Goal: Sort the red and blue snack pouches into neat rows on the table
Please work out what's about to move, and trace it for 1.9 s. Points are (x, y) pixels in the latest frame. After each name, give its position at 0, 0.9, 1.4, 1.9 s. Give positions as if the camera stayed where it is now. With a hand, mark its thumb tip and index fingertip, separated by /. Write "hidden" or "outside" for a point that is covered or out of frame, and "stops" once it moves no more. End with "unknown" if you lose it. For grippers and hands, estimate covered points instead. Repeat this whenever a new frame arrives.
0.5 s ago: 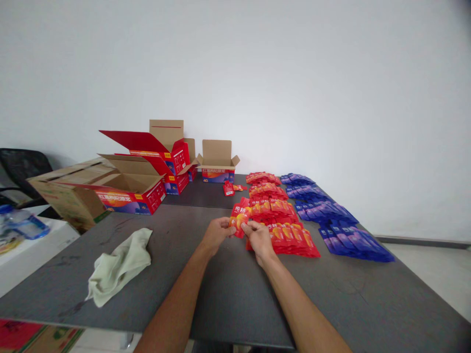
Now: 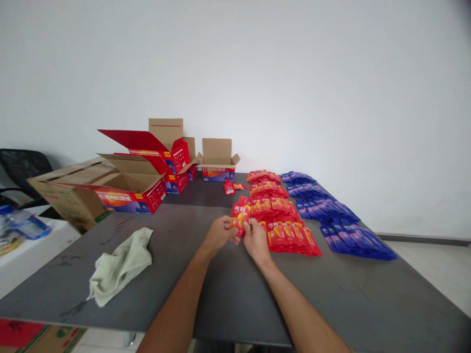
red snack pouch: (240, 224) (252, 223) (268, 229) (270, 232)
left hand: (244, 229)/(237, 225) (252, 224)/(251, 225) (266, 231)/(266, 229) (269, 235)/(269, 226)
right hand: (246, 222)/(246, 229) (260, 221)/(260, 220) (276, 243)/(273, 232) (277, 248)/(273, 236)

